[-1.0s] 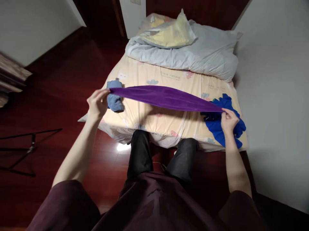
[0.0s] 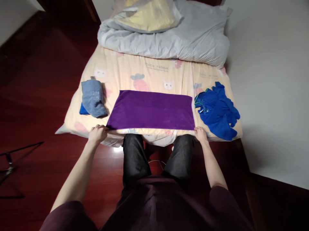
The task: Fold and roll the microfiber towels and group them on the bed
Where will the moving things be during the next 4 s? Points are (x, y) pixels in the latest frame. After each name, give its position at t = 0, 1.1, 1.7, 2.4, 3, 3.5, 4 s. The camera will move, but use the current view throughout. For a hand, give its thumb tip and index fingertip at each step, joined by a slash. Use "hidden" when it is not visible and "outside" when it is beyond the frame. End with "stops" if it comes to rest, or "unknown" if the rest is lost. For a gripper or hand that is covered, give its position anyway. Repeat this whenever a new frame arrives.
left hand: (108, 131)/(109, 129) (142, 118)/(141, 110) stops
right hand: (196, 131)/(193, 130) (163, 115)/(165, 110) (185, 115)/(188, 110) (153, 108)/(151, 103) (179, 102)/(181, 98) (189, 97)/(189, 96) (192, 96)/(193, 97)

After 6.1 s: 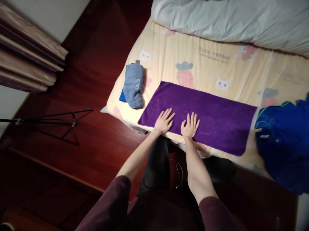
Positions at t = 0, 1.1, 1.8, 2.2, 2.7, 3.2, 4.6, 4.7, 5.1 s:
left hand: (170, 120)/(172, 111) (168, 90)/(166, 82) (161, 78)/(160, 78) (167, 91)/(166, 82) (171, 117)/(170, 107) (169, 116)/(169, 106) (153, 157)/(147, 146) (153, 160)/(146, 149) (157, 175)/(155, 163)
right hand: (185, 120)/(187, 113) (185, 120)/(188, 113) (185, 121)/(188, 113) (184, 121)/(187, 112) (185, 120)/(188, 113) (197, 125)/(200, 120) (213, 176)/(215, 167) (214, 179)/(217, 169) (218, 187)/(223, 178)

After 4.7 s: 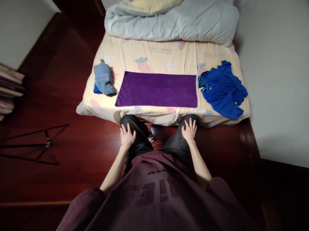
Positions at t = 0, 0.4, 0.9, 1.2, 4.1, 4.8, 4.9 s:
purple microfiber towel: (158, 90) (158, 90) (158, 90) (158, 90) (141, 43) (146, 33) (153, 49)
left hand: (135, 131)/(128, 124) (141, 139)/(137, 131) (153, 126)/(156, 125) (160, 107)/(161, 107) outside outside outside
right hand: (184, 126)/(185, 121) (187, 131)/(189, 124) (178, 113)/(177, 113) (160, 76)/(159, 76) outside outside unknown

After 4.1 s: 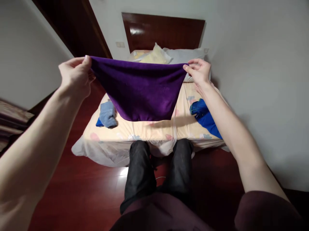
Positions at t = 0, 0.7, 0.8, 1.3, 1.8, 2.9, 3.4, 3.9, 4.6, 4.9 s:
purple microfiber towel: (142, 90) (147, 86) (151, 94) (158, 110) (155, 87) (156, 121) stops
left hand: (89, 54)/(93, 61) (78, 34)/(83, 46) (85, 48)/(91, 58) (118, 85)/(118, 88) (124, 84)/(120, 86) (139, 135)/(137, 138) (140, 119)/(139, 117) unknown
right hand: (180, 63)/(188, 64) (200, 59)/(210, 59) unknown

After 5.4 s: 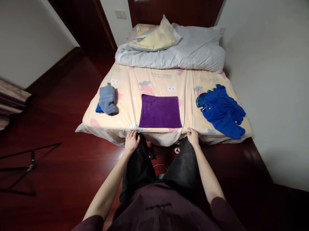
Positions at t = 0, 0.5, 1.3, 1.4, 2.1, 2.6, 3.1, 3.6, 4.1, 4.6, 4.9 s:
left hand: (139, 135)/(138, 130) (142, 133)/(144, 126) (140, 127)/(143, 124) (141, 127)/(144, 124) (137, 126)/(140, 124) (139, 121)/(140, 119) (141, 122)/(141, 122) (137, 121)/(138, 122) stops
right hand: (188, 132)/(186, 129) (183, 129)/(182, 128) (181, 128)/(179, 125) (182, 128)/(179, 125) (183, 127)/(180, 126) (182, 123)/(181, 123) (180, 127)/(178, 123) (178, 127)/(177, 124) (175, 125)/(178, 129) (175, 124)/(177, 127) (175, 124)/(177, 126)

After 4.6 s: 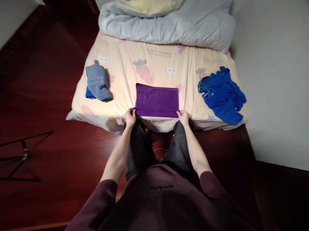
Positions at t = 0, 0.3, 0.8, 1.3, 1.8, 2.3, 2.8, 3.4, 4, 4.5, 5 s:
left hand: (135, 109)/(135, 110) (135, 109)/(135, 110) (142, 114)/(142, 110) (140, 118)/(141, 108) (138, 116)/(141, 109) (136, 116)/(141, 110) (135, 119)/(140, 112) (134, 113)/(135, 112) stops
right hand: (176, 111)/(178, 114) (176, 111)/(178, 113) (176, 113)/(174, 111) (175, 117)/(173, 110) (178, 116)/(176, 110) (179, 116)/(176, 111) (182, 117)/(178, 113) (179, 112)/(179, 116) stops

